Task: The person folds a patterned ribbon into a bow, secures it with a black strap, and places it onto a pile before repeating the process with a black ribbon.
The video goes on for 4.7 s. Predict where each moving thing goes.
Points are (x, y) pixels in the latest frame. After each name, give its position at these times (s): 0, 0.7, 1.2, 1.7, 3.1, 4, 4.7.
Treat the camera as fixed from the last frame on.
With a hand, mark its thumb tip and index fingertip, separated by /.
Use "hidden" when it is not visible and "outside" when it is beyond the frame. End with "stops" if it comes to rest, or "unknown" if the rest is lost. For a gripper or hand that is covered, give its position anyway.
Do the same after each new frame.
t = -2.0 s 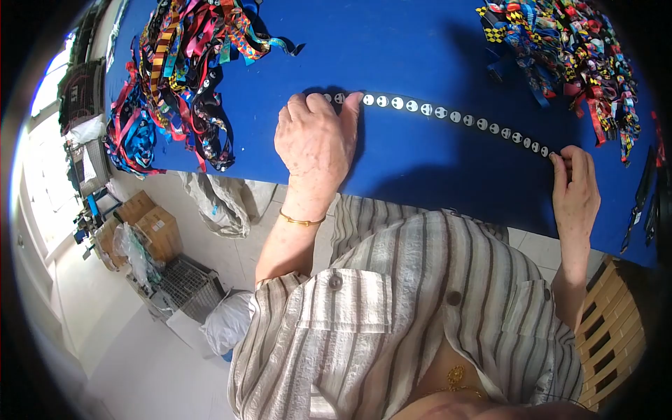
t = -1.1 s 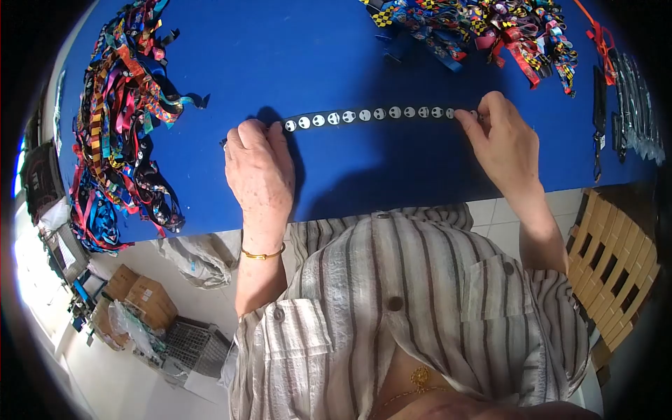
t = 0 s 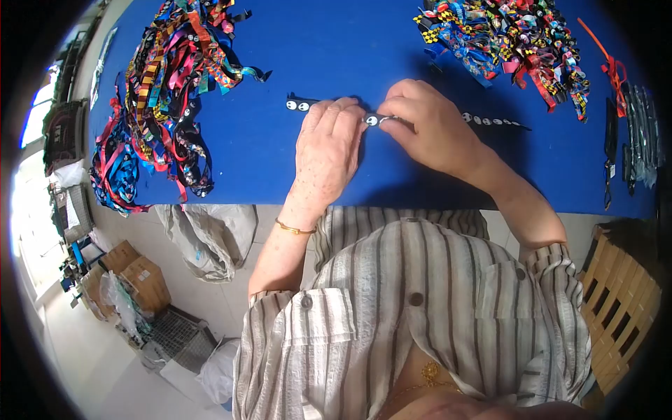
black ribbon with white skull faces: (374, 121) (372, 44) (355, 64) (359, 70) (343, 67) (360, 77) (356, 86)
left hand: (359, 120)/(362, 107) (355, 46)/(362, 47) (341, 52)/(352, 53) (350, 54)/(354, 55) (327, 41)/(338, 49) (338, 53)/(346, 50) (335, 51)/(338, 46)
right hand: (387, 120)/(385, 108) (398, 44)/(375, 40) (351, 49)/(360, 56) (359, 61)/(370, 61) (353, 88)/(355, 74) (354, 59)/(356, 77) (352, 76)/(360, 93)

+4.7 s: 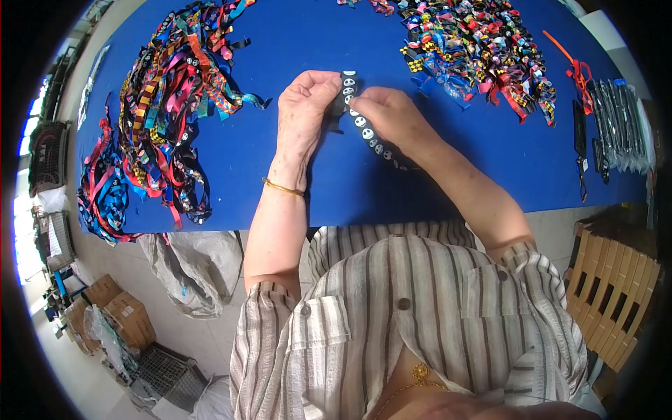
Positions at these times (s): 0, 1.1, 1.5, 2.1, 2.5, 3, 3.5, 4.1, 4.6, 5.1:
black ribbon with white skull faces: (355, 112) (358, 124) (347, 109) (346, 111) (344, 107) (345, 110) (352, 98) (363, 100) (339, 85) (338, 87)
left hand: (337, 80)/(339, 76) (358, 95)/(359, 91) (340, 80)/(343, 79) (333, 81)/(332, 72) (342, 91)/(341, 77) (334, 83)/(342, 77) (352, 95)/(355, 82) (365, 103)/(358, 87) (344, 86)/(345, 74) (338, 84)/(341, 77)
right hand: (352, 103)/(357, 120) (359, 78)/(364, 82) (351, 128)/(359, 123) (355, 144)/(366, 132) (370, 123)/(373, 106) (373, 149)/(379, 145) (379, 110)/(381, 107) (357, 76)/(376, 89) (371, 87)/(369, 74) (375, 92)/(372, 89)

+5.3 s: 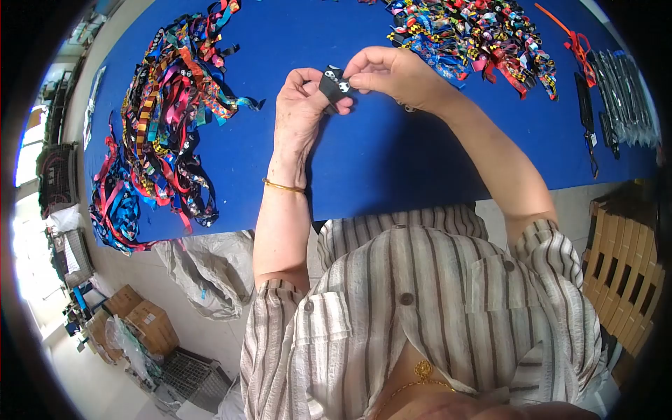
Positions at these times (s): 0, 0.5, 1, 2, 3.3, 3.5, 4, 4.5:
black ribbon with white skull faces: (334, 84) (338, 88) (342, 88) (350, 85) (353, 85) stops
left hand: (337, 83)/(326, 77) (344, 86)/(334, 80) (339, 88)/(333, 80) (344, 85)/(344, 81) (341, 85)/(339, 87) (343, 87)/(340, 86) (335, 85)/(334, 80) (337, 85)/(334, 81)
right hand: (354, 80)/(350, 80) (339, 76)/(348, 72) (350, 76)/(353, 70) (356, 74)/(357, 76) (370, 79)/(365, 76) (369, 78)/(370, 75) (371, 69)/(371, 74) (372, 75)/(371, 81)

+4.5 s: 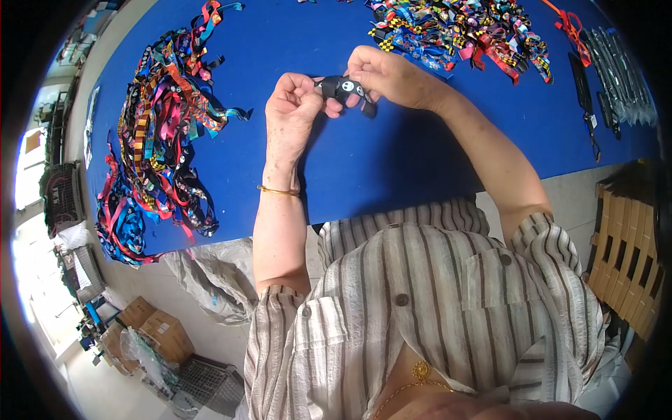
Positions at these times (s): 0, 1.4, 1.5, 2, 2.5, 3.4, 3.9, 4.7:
left hand: (318, 89)/(315, 85) (306, 77)/(303, 80) (311, 77)/(307, 78) (317, 83)/(326, 68) (316, 82)/(325, 65) (309, 80)/(322, 72) (320, 82)/(327, 68) (317, 84)/(326, 76)
right hand: (352, 75)/(353, 81) (349, 81)/(343, 72) (351, 77)/(347, 73) (349, 67)/(352, 66) (351, 71)/(354, 72) (350, 72)/(349, 77) (356, 66)/(351, 75) (346, 79)/(349, 83)

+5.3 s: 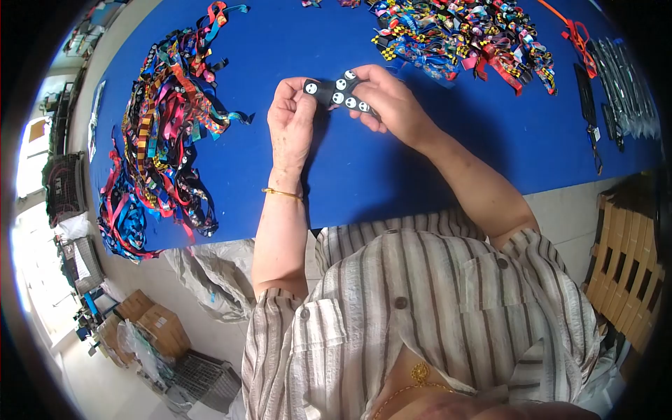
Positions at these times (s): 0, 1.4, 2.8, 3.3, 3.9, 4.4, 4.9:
black ribbon with white skull faces: (332, 92) (337, 90) (347, 102) (348, 96) (348, 94) (352, 94) (362, 92)
left hand: (310, 92)/(316, 84) (316, 88)/(319, 82) (331, 99)/(331, 99) (330, 86)/(338, 99) (320, 88)/(336, 101) (334, 89)/(351, 89) (353, 92)/(351, 84)
right hand: (355, 90)/(346, 84) (363, 78)/(346, 79) (363, 95)/(356, 87) (364, 91)/(356, 85) (367, 85)/(356, 83) (372, 87)/(352, 75) (370, 77)/(356, 71)

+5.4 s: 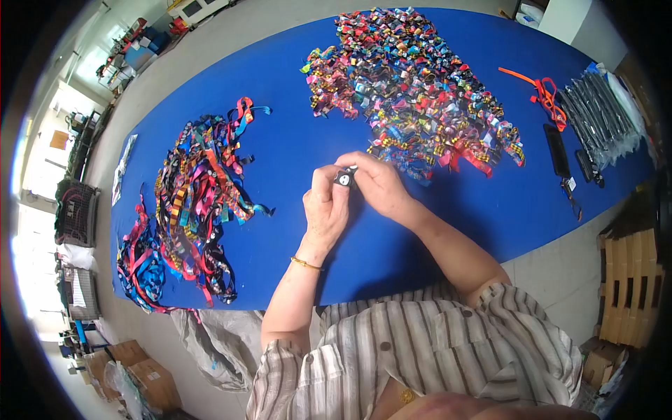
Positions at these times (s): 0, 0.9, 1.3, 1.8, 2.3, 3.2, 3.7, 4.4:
black ribbon with white skull faces: (345, 175) (349, 188) (353, 188) (343, 176) (339, 177) (337, 177) (342, 181) (346, 182)
left hand: (342, 177)/(339, 172) (348, 189)/(341, 187) (352, 198)/(343, 191) (327, 169)/(337, 174) (322, 170)/(333, 178) (317, 170)/(335, 182) (322, 172)/(337, 188) (336, 177)/(341, 190)
right hand: (359, 169)/(341, 166) (359, 178)/(347, 168) (354, 182)/(343, 181) (348, 165)/(342, 166) (350, 167)/(342, 165) (351, 165)/(345, 178) (351, 171)/(349, 179) (356, 174)/(349, 172)

